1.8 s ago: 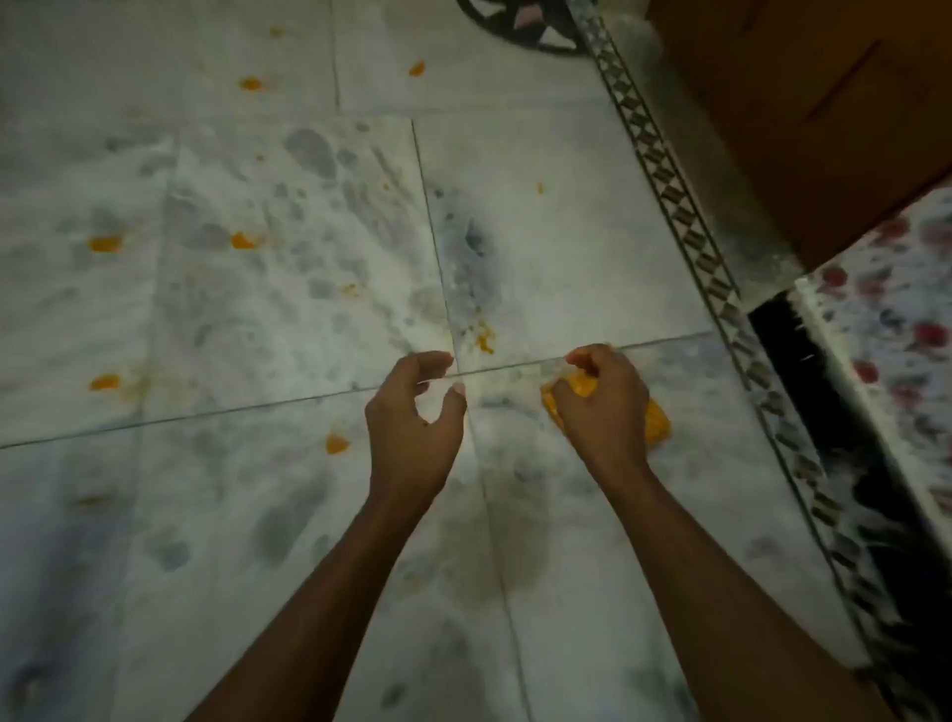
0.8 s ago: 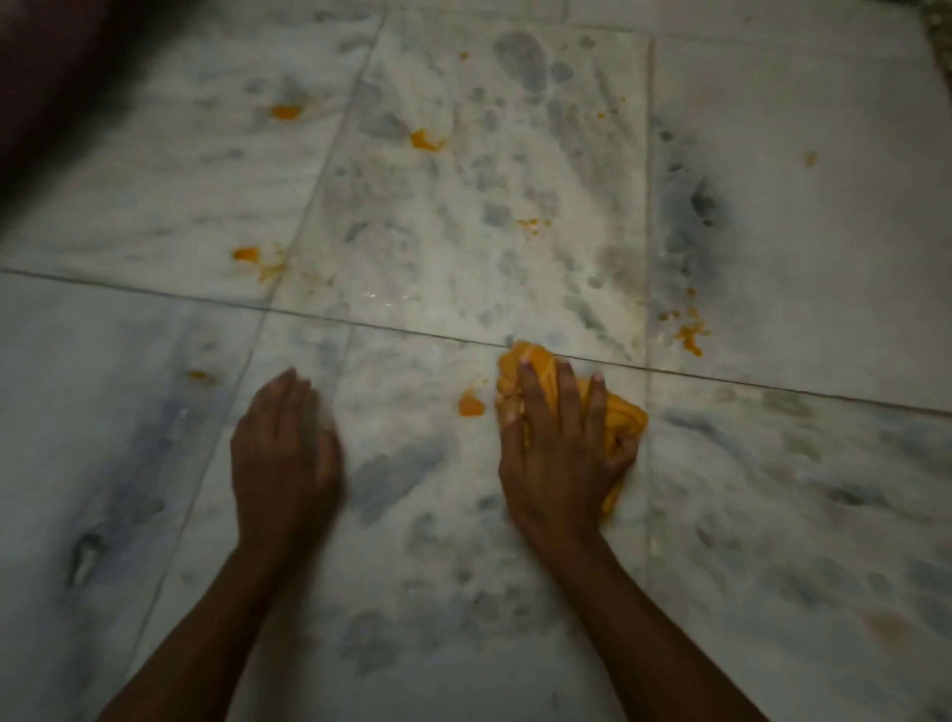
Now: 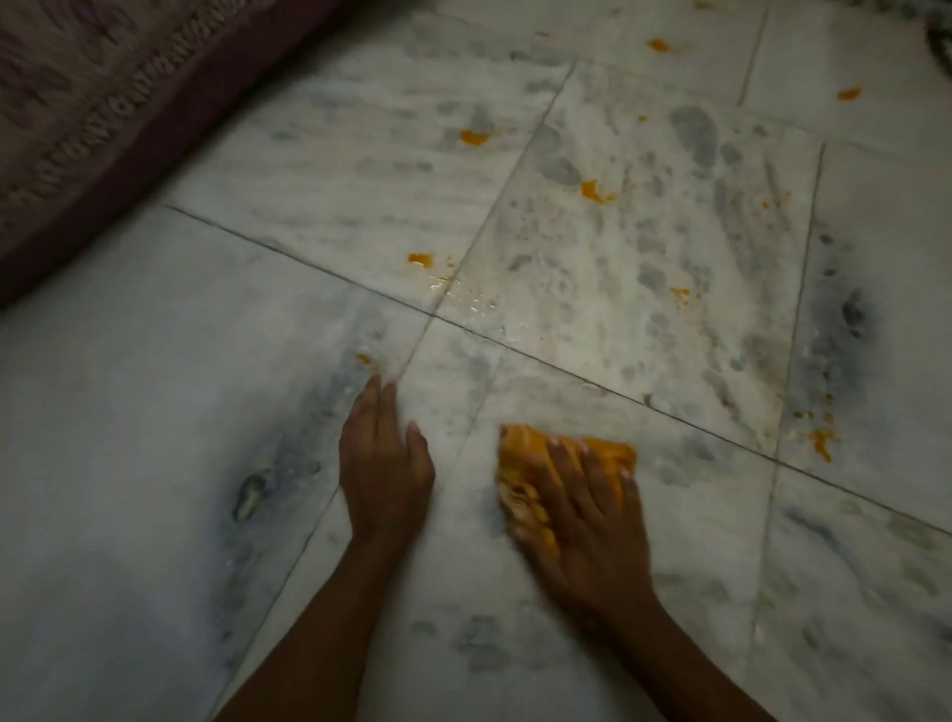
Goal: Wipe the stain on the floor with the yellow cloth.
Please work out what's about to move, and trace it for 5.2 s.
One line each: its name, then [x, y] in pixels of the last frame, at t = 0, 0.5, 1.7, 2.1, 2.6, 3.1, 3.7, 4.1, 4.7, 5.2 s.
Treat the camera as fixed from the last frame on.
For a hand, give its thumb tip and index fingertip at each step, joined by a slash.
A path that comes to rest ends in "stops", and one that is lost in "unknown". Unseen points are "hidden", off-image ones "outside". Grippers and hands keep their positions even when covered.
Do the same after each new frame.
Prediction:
yellow cloth: [559, 476] [453, 421] [415, 287] [441, 272] [439, 251] [419, 227] [435, 182] [405, 204] [478, 171] [490, 142]
left hand: [409, 426]/[384, 385] [288, 411]/[247, 386] [281, 334]/[267, 300] [286, 323]/[265, 285] [283, 270]/[261, 243] [285, 248]/[267, 218] [285, 243]/[265, 213] [286, 246]/[270, 219] [362, 201]/[357, 172] [368, 200]/[361, 165]
right hand: [521, 526]/[543, 456] [427, 467]/[429, 404] [372, 311]/[394, 266] [412, 307]/[424, 261] [416, 288]/[422, 243] [405, 266]/[401, 220] [409, 217]/[421, 175] [393, 241]/[392, 204] [451, 202]/[461, 168] [458, 172]/[471, 137]

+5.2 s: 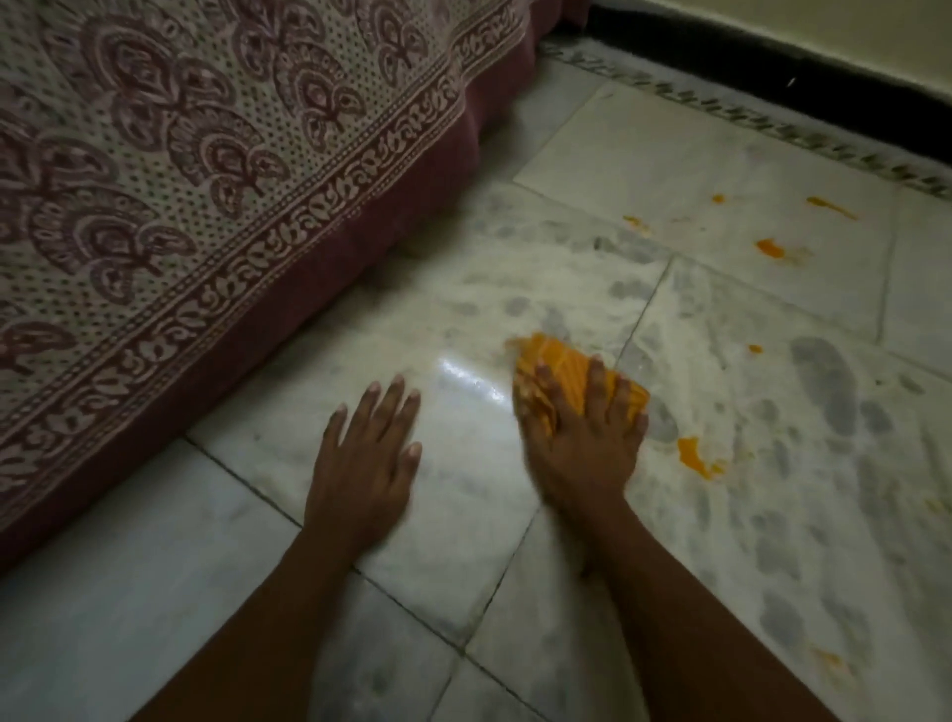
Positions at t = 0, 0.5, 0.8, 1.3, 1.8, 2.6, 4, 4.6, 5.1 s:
yellow cloth: [576, 387] [533, 374] [475, 339] [480, 325] [565, 302] [633, 290] [572, 266] [627, 191] [617, 231]
left hand: [410, 443]/[409, 391] [408, 442]/[389, 382] [408, 448]/[380, 389] [405, 442]/[383, 391] [476, 307]/[473, 278] [478, 301]/[476, 268] [480, 301]/[477, 272] [481, 303]/[475, 280] [527, 256]/[520, 240]
right hand: [528, 409]/[551, 366] [503, 413]/[514, 361] [437, 370]/[451, 325] [434, 353]/[454, 314] [520, 325]/[536, 287] [592, 311]/[614, 280] [560, 299]/[558, 266] [627, 208]/[636, 190] [584, 266]/[591, 232]

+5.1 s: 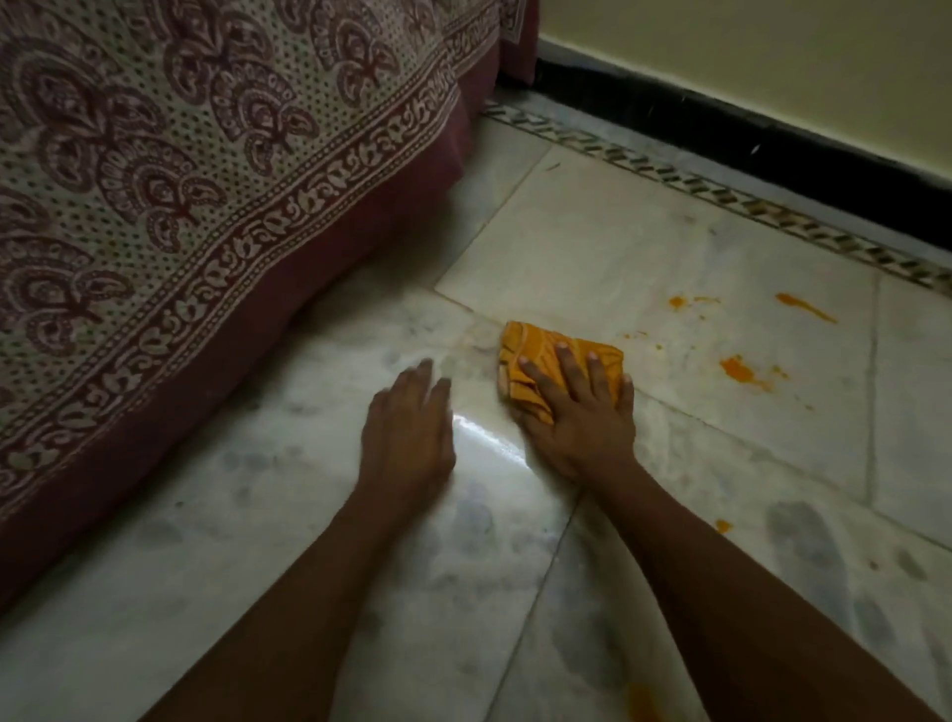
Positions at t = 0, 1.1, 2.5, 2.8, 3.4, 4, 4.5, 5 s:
yellow cloth: [556, 369] [627, 334] [616, 327] [645, 344] [661, 324] [698, 303] [692, 294] [707, 285]
left hand: [442, 413]/[438, 383] [487, 357]/[473, 321] [484, 358]/[471, 317] [483, 373]/[486, 334] [567, 317]/[555, 292] [572, 308]/[560, 280] stops
right hand: [517, 415]/[527, 365] [587, 341]/[608, 304] [578, 342]/[593, 301] [597, 344]/[620, 310] [617, 320]/[639, 289] [665, 313]/[673, 278] [661, 302]/[667, 271] [675, 284]/[687, 263]

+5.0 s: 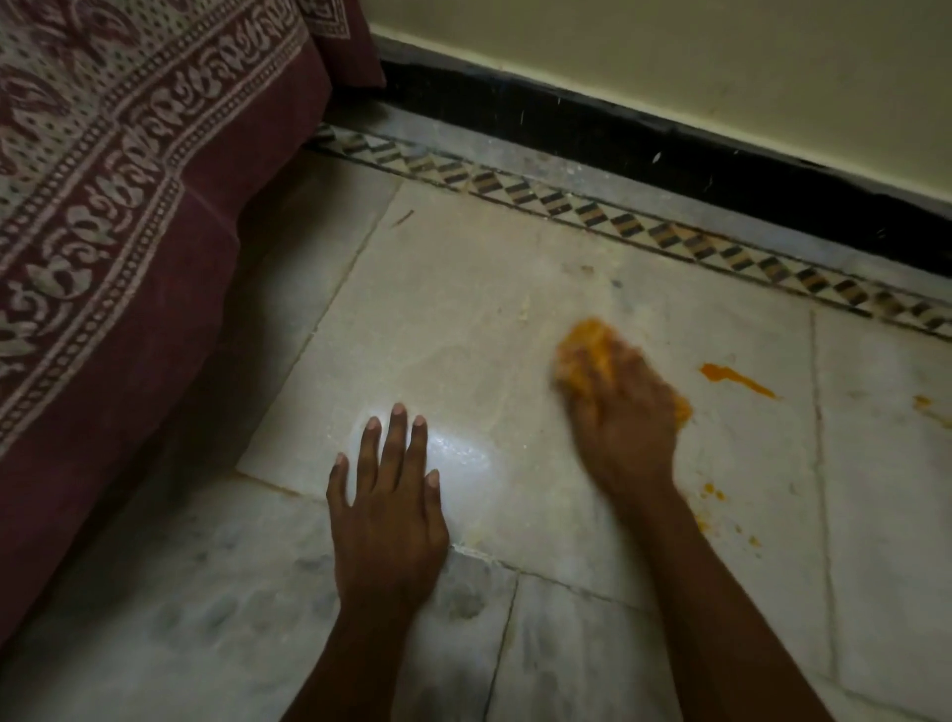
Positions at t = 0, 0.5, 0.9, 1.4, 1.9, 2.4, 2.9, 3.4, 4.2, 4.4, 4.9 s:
yellow cloth: [616, 384] [629, 391] [565, 379] [668, 396] [752, 436] [761, 528] [735, 632] [729, 704] [801, 714] outside outside
left hand: [429, 472]/[412, 418] [428, 478]/[411, 423] [430, 480]/[414, 423] [430, 477]/[414, 422] [431, 475]/[414, 420] [432, 477]/[417, 422] [496, 548]/[475, 491] [509, 707]/[504, 624] [504, 698]/[497, 622] outside/[478, 694] outside
right hand: [575, 389]/[588, 350] [582, 405]/[600, 357] [526, 405]/[530, 360] [624, 409]/[634, 366] [706, 432]/[723, 396] [703, 525]/[723, 479] [666, 659]/[667, 589] outside/[664, 653] [717, 681]/[753, 627] outside outside

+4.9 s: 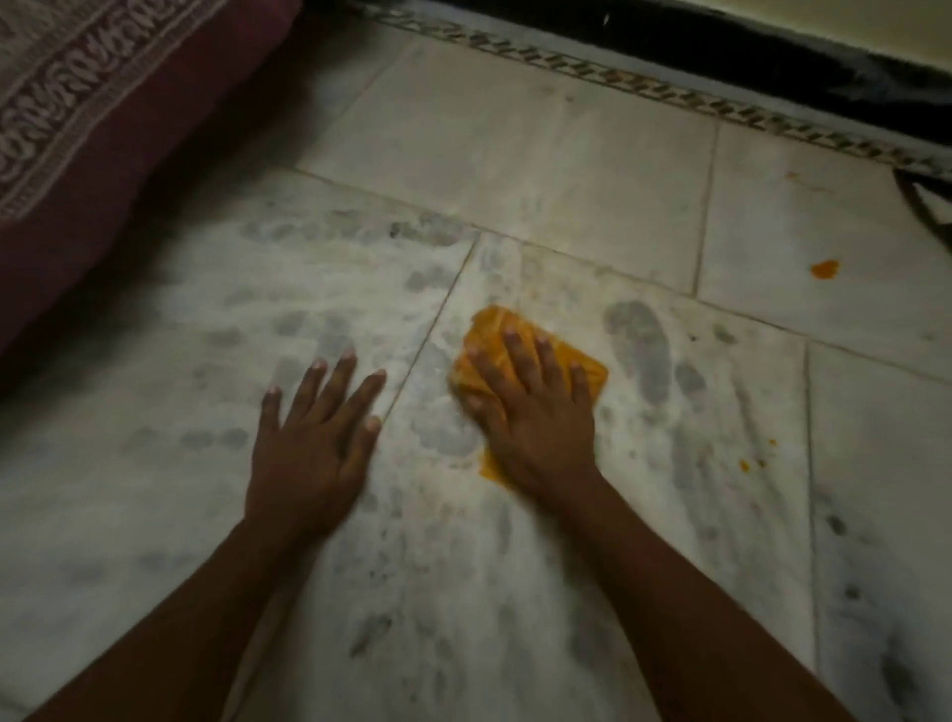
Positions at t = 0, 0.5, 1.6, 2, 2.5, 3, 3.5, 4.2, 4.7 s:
yellow cloth: [524, 366] [500, 427] [483, 612] [485, 522] [506, 585] [524, 600] [423, 621] outside outside
left hand: [370, 425]/[375, 375] [373, 418]/[378, 368] [365, 421]/[367, 370] [363, 423]/[367, 374] [269, 637]/[287, 552] [261, 633]/[280, 550] [264, 627]/[277, 545] [265, 628]/[282, 547] [271, 635]/[291, 554]
right hand: [480, 397]/[486, 355] [453, 465]/[457, 413] [414, 653]/[438, 579] [416, 532]/[453, 479] [421, 562]/[469, 518] [447, 571]/[503, 526] [346, 638]/[388, 572] outside/[330, 683] outside

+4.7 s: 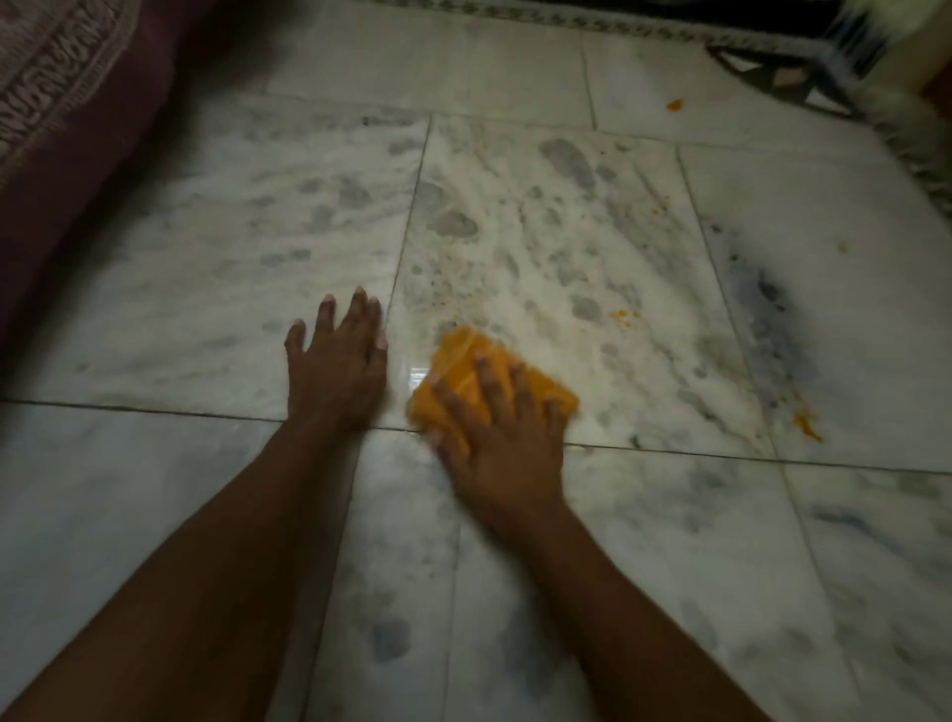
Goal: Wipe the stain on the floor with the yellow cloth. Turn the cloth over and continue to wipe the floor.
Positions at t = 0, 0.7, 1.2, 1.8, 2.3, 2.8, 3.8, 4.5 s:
yellow cloth: [486, 395] [666, 430] [719, 421] [650, 418] [745, 442] [870, 536] [834, 481] [818, 542]
left hand: [380, 340]/[373, 302] [497, 440]/[471, 390] [505, 433]/[489, 379] [510, 434]/[493, 385] [748, 519]/[727, 439] [950, 647]/[942, 544] [873, 144]/[796, 228] [785, 558]/[714, 407]
right hand: [440, 429]/[447, 385] [611, 446]/[623, 399] [660, 416]/[682, 384] [632, 429]/[626, 411] [786, 432]/[723, 427] [870, 488]/[820, 479] [899, 492]/[821, 441] [856, 515]/[880, 429]

